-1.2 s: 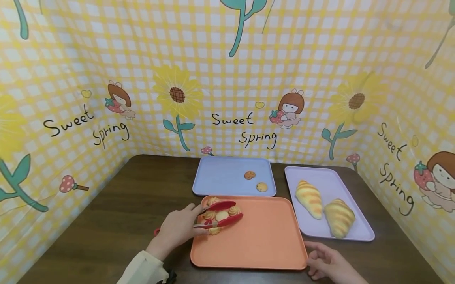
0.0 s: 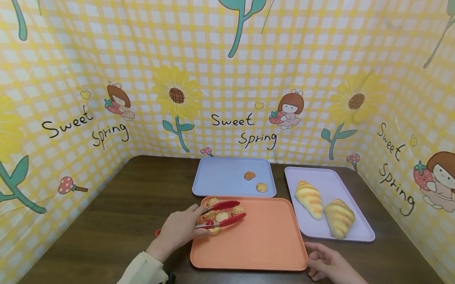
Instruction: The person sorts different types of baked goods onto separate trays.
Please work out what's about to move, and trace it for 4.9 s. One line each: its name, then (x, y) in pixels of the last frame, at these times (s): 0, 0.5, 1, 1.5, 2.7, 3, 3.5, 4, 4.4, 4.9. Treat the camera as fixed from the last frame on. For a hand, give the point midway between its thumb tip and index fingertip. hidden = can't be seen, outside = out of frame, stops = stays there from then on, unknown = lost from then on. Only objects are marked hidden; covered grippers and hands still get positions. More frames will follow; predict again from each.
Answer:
red-tipped metal tongs: (205, 219) (205, 216) (205, 210) (205, 204) (205, 192) (205, 190) (208, 186) stops
golden swirl cookie: (237, 210) (239, 206) (240, 200) (238, 194) (237, 182) (236, 180) (238, 177) (233, 174) (229, 174) (229, 175)
left hand: (202, 221) (203, 216) (203, 210) (202, 207) (202, 193) (202, 191) (205, 187) (205, 183) stops

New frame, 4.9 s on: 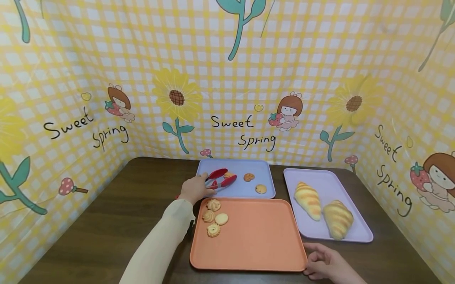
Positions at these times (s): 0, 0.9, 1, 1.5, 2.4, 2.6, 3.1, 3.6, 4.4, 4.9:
red-tipped metal tongs: (207, 184) (209, 181) (208, 183) (201, 192) (192, 220) (190, 222) (188, 225) (188, 225) (190, 226) (193, 226)
left hand: (204, 184) (204, 184) (204, 185) (197, 195) (190, 222) (187, 225) (186, 229) (186, 228) (188, 228) (191, 229)

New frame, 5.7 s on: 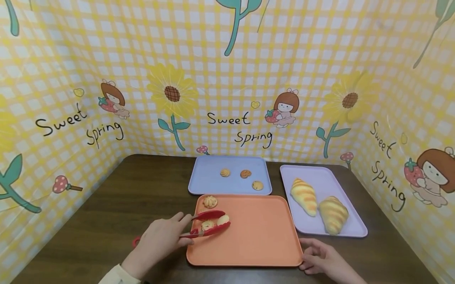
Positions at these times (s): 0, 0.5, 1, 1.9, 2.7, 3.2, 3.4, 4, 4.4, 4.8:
red-tipped metal tongs: (189, 226) (191, 224) (192, 217) (199, 201) (197, 209) (202, 211) stops
smooth round cookie: (223, 219) (228, 215) (228, 208) (229, 203) stops
left hand: (186, 230) (188, 227) (189, 220) (194, 203) (194, 211) (200, 212) stops

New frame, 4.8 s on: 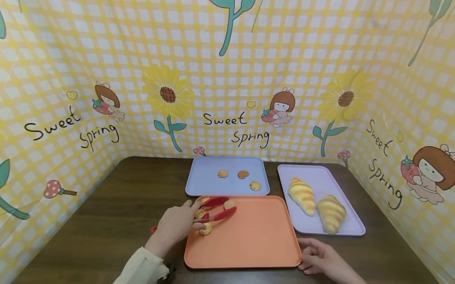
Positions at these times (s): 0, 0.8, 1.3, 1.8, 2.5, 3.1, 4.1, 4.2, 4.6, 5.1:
red-tipped metal tongs: (199, 214) (202, 206) (203, 201) (204, 194) (205, 192) (203, 191) (189, 197) (187, 199) (177, 211) (167, 230)
smooth round cookie: (229, 204) (234, 196) (235, 189) (233, 183) stops
left hand: (197, 214) (199, 207) (200, 203) (201, 197) (202, 192) (201, 192) (186, 197) (183, 200) (177, 213) (167, 232)

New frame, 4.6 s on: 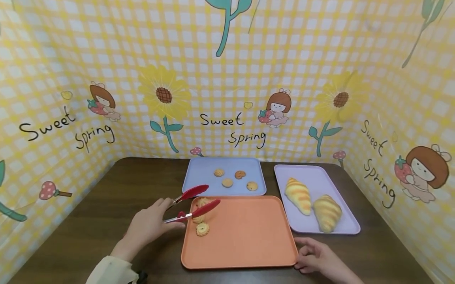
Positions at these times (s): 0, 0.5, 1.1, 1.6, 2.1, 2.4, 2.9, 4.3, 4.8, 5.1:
red-tipped metal tongs: (174, 211) (163, 231) (159, 247) (164, 248) (162, 248) (164, 250) (164, 249) (175, 220) (178, 207) (178, 202)
pale scalloped cookie: (203, 229) (203, 229) (203, 229) (203, 229) (203, 229) (207, 234) (207, 234) (217, 203) (217, 192) (215, 187)
left hand: (174, 214) (164, 232) (162, 249) (166, 251) (165, 251) (167, 251) (166, 251) (176, 219) (178, 207) (177, 202)

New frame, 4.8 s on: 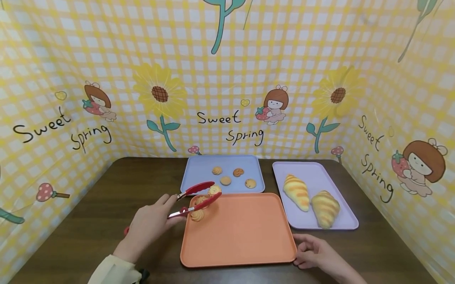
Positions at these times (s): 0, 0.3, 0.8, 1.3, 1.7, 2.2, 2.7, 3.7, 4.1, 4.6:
red-tipped metal tongs: (176, 207) (176, 202) (175, 192) (176, 185) (176, 182) (176, 183) (177, 183) (171, 204) (171, 215) (170, 221)
pale scalloped cookie: (215, 190) (213, 185) (209, 177) (207, 171) (204, 169) (202, 171) stops
left hand: (176, 207) (175, 201) (173, 194) (173, 187) (174, 183) (175, 182) (174, 183) (170, 207) (170, 218) (169, 221)

